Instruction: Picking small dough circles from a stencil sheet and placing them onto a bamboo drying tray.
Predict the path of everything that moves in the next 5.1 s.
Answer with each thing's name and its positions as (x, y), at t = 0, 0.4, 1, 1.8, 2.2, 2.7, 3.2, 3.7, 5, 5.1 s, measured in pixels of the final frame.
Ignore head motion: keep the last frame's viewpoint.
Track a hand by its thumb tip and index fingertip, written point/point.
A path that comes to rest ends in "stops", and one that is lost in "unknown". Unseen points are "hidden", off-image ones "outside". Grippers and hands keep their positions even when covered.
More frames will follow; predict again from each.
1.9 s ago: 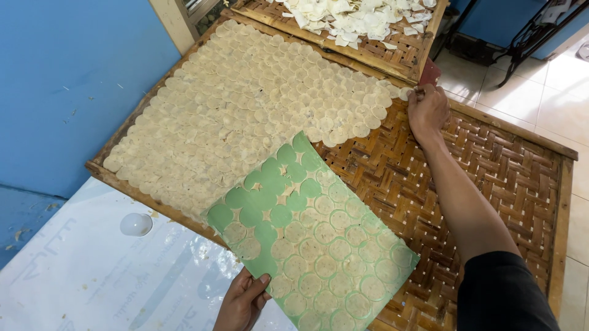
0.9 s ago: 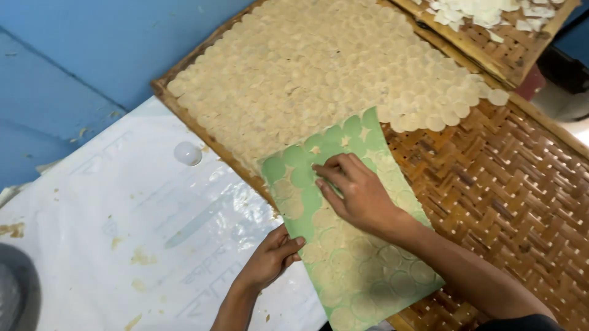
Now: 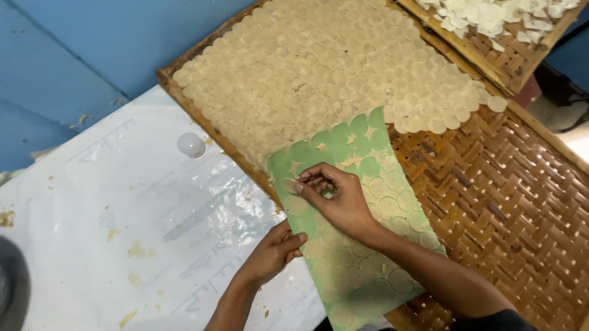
dough circle: (293, 186) (421, 124) (481, 110) stops
dough circle: (296, 204) (295, 207) (294, 208) (297, 208) (299, 205) (298, 204) (294, 207) (351, 178) hidden hidden
right hand: (296, 185)/(299, 182) (425, 127)/(430, 123) (488, 108)/(492, 103) (484, 103)/(491, 97) (314, 201)/(302, 186) (315, 196)/(304, 182) (298, 210)/(299, 207) (357, 186)/(353, 178) (320, 210)/(318, 204) (323, 208)/(318, 202)

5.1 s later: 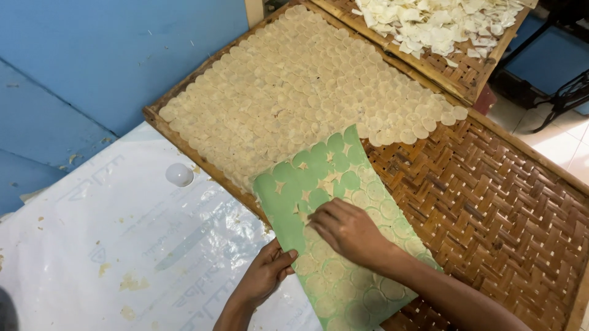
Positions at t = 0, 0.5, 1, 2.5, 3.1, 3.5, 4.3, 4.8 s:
dough circle: hidden (312, 233) (313, 229) (443, 127) (440, 130) stops
right hand: (311, 227)/(306, 221) (329, 205)/(329, 201) (312, 232)/(316, 229) (445, 124)/(451, 122) (440, 140)/(447, 135) (448, 136)/(445, 132) (383, 181)/(379, 174) (335, 221)/(332, 213)

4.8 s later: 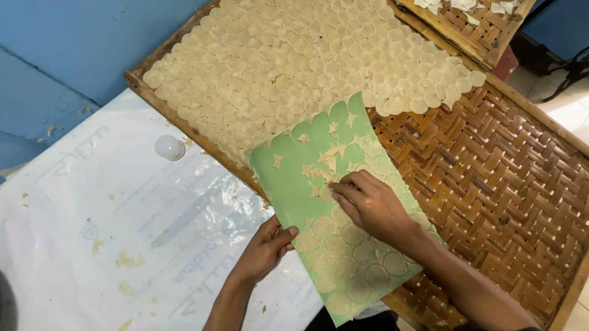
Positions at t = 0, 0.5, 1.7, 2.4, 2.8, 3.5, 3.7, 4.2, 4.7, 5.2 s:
dough circle: (329, 193) (329, 189) (444, 106) (449, 103) (449, 103) (449, 103) (449, 103) (449, 103) (449, 103) hidden
dough circle: hidden hidden (379, 162) (382, 161) (380, 162) (379, 162) (379, 163) (389, 158) (417, 139) (430, 107)
right hand: (334, 195)/(330, 186) (328, 193)/(328, 186) (449, 101)/(451, 100) (401, 142)/(401, 137) (384, 168)/(384, 155) (382, 168)/(382, 165) (377, 171)/(381, 166) (388, 159)/(388, 157) (424, 138)/(424, 137) (439, 101)/(442, 100)

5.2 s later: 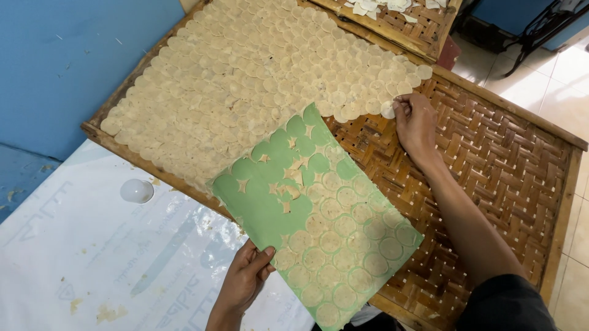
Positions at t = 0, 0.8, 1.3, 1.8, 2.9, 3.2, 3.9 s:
dough circle: (332, 181) (332, 183) (336, 182) (389, 138) (416, 146) (415, 145) (427, 106)
right hand: (395, 103)/(398, 102) (351, 172)/(352, 166) (337, 183)/(341, 182) (400, 139)/(399, 137) (422, 148)/(425, 137) (423, 137)/(421, 134) (430, 105)/(434, 98)

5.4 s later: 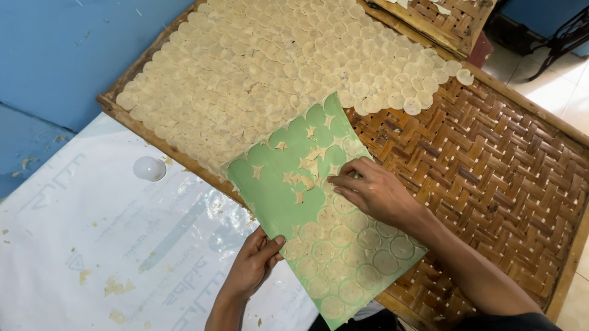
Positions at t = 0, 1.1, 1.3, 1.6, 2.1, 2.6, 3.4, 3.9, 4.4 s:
dough circle: hidden (330, 185) (330, 185) (330, 185) (329, 186) (328, 184) (340, 172) (412, 113) (454, 75)
right hand: (335, 191)/(329, 179) (338, 151)/(342, 146) (340, 154)/(346, 149) (342, 150)/(334, 138) (340, 152)/(333, 138) (332, 187)/(329, 177) (349, 170)/(342, 169) (417, 120)/(420, 111) (457, 78)/(463, 72)

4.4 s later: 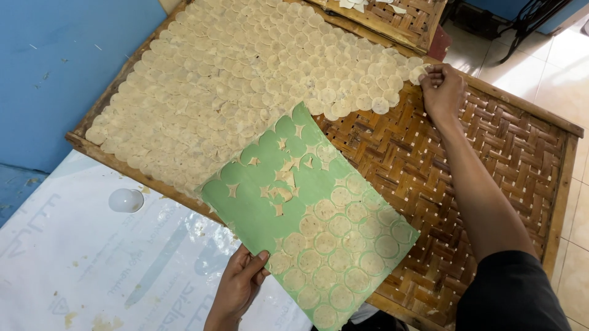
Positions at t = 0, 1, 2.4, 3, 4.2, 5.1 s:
dough circle: (326, 152) (325, 153) (324, 153) (333, 156) (410, 85) (411, 87)
right hand: (423, 77)/(428, 72) (334, 158)/(326, 147) (327, 153)/(322, 146) (335, 161)/(337, 153) (411, 80)/(417, 76) (366, 183)/(365, 177)

